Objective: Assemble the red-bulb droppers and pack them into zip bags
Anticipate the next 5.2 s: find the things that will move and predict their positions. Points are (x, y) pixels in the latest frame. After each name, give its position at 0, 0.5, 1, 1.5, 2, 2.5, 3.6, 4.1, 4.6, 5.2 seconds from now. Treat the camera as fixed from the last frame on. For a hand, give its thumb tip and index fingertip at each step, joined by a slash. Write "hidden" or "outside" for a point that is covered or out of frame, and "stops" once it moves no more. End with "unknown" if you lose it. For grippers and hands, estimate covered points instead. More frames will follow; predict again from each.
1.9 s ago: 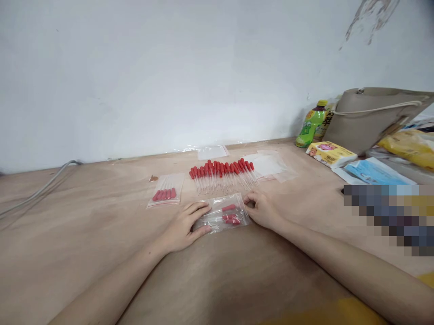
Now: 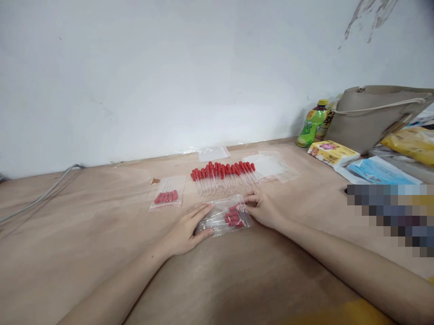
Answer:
clear zip bag of droppers: (224, 216) (225, 216) (225, 217) (226, 217) (224, 216) (224, 217) (204, 231) (195, 233) (178, 195) (179, 194)
red-bulb dropper: hidden (255, 173) (247, 167) (259, 186) (235, 205) (227, 208) hidden hidden hidden hidden
right hand: (240, 206)/(239, 208) (250, 176)/(250, 177) (246, 165)/(248, 170) (255, 184)/(266, 174) (243, 203)/(243, 200) (239, 202)/(237, 206) (243, 211)/(246, 209) (243, 211)/(246, 209) (248, 199)/(249, 200) (274, 169)/(272, 170)

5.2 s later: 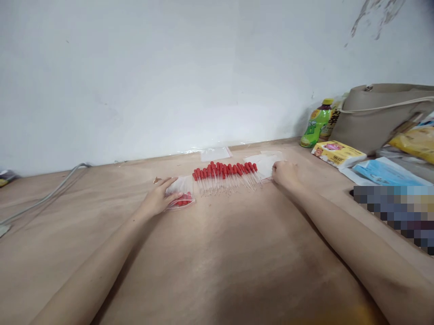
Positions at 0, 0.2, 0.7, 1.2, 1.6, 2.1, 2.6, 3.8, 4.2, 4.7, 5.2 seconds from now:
clear zip bag: (270, 165) (268, 162) (224, 240) (220, 225) (220, 225) (225, 223) hidden (223, 223) stops
red-bulb dropper: hidden hidden hidden (252, 170) (252, 170) (254, 192) (239, 215) (228, 225) (229, 227) (224, 233) (224, 233)
left hand: (182, 192)/(177, 179) (180, 188)/(178, 179) (204, 255)/(218, 221) (208, 247)/(210, 221) (209, 248)/(216, 224) (211, 240)/(220, 224) unknown
right hand: (276, 169)/(274, 170) (275, 159)/(272, 160) (237, 194)/(227, 194) (250, 169)/(255, 167) (249, 169)/(255, 162) (253, 189)/(258, 178) (250, 216)/(245, 212) (238, 226)/(237, 224) (242, 226)/(242, 227) (249, 203)/(252, 207) (248, 170)/(253, 172)

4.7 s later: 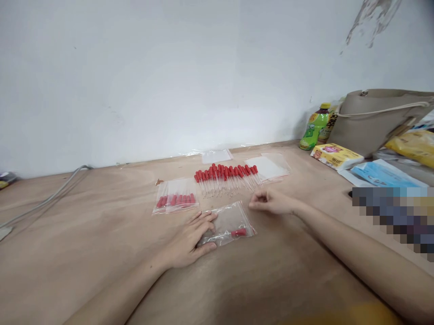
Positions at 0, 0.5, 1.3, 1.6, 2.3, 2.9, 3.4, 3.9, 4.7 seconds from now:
red-bulb dropper: hidden (255, 171) (258, 195) (249, 212) (243, 217) (228, 227) stops
red-bulb dropper: hidden hidden hidden hidden hidden hidden (257, 172) (260, 186) (236, 216)
left hand: (214, 245)/(214, 235) (213, 237)/(216, 225) (214, 237)/(218, 230) (215, 239)/(216, 232) (216, 239)/(219, 218) (216, 240)/(222, 222) (213, 236)/(223, 224) (214, 238)/(223, 224) (215, 239)/(221, 215)
right hand: (251, 204)/(254, 208) (249, 172)/(254, 174) (255, 190)/(263, 187) (255, 203)/(258, 199) (247, 220)/(250, 219) (247, 211)/(244, 212) (252, 172)/(255, 171) (259, 181)/(263, 166) (247, 215)/(244, 212)

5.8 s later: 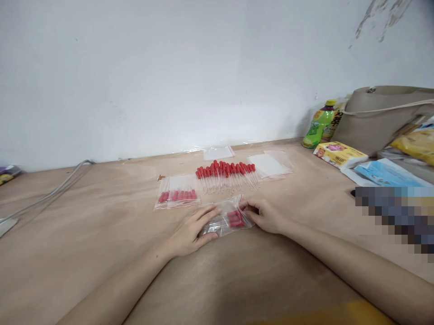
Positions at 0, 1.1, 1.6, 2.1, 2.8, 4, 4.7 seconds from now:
red-bulb dropper: hidden hidden (254, 191) (246, 201) (229, 211) (227, 214) (227, 214)
red-bulb dropper: hidden hidden hidden hidden hidden (255, 169) (257, 190)

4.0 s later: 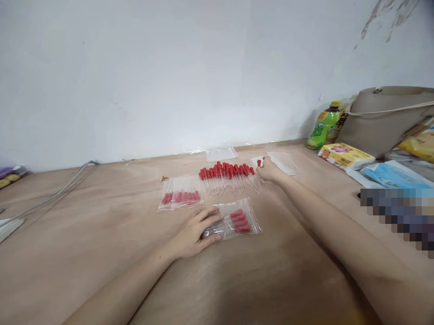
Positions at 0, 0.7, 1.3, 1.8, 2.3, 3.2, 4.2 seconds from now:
clear zip bag: (233, 219) (232, 218) (233, 219) (231, 219) (233, 218) (226, 207) (162, 193)
red-bulb dropper: (259, 171) (261, 191) (247, 209) (234, 209) (230, 210) hidden hidden
left hand: (219, 237)/(224, 218) (219, 236)/(224, 217) (220, 236)/(224, 211) (220, 236)/(224, 211) (219, 235)/(224, 214) (215, 209)/(219, 198) (161, 191)/(154, 180)
right hand: (253, 169)/(257, 157) (263, 188)/(268, 184) (251, 212)/(252, 206) (246, 204)/(245, 204) unknown

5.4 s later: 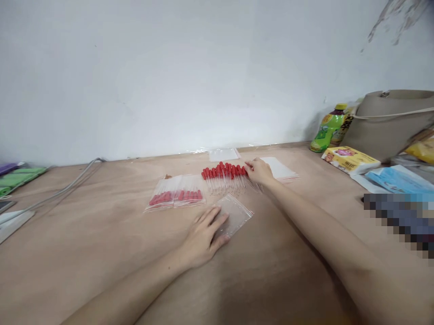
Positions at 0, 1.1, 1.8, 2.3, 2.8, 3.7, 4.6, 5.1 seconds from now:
red-bulb dropper: (252, 171) (250, 206) (243, 225) (240, 227) (240, 231) stops
red-bulb dropper: hidden hidden hidden hidden hidden (256, 174) (255, 217) (240, 226)
right hand: (246, 166)/(245, 166) (257, 201)/(259, 199) (252, 225)/(253, 226) (247, 222)/(248, 229) (253, 206)/(253, 202) (253, 170)/(252, 168) (263, 219)/(262, 216) (256, 220)/(248, 224)

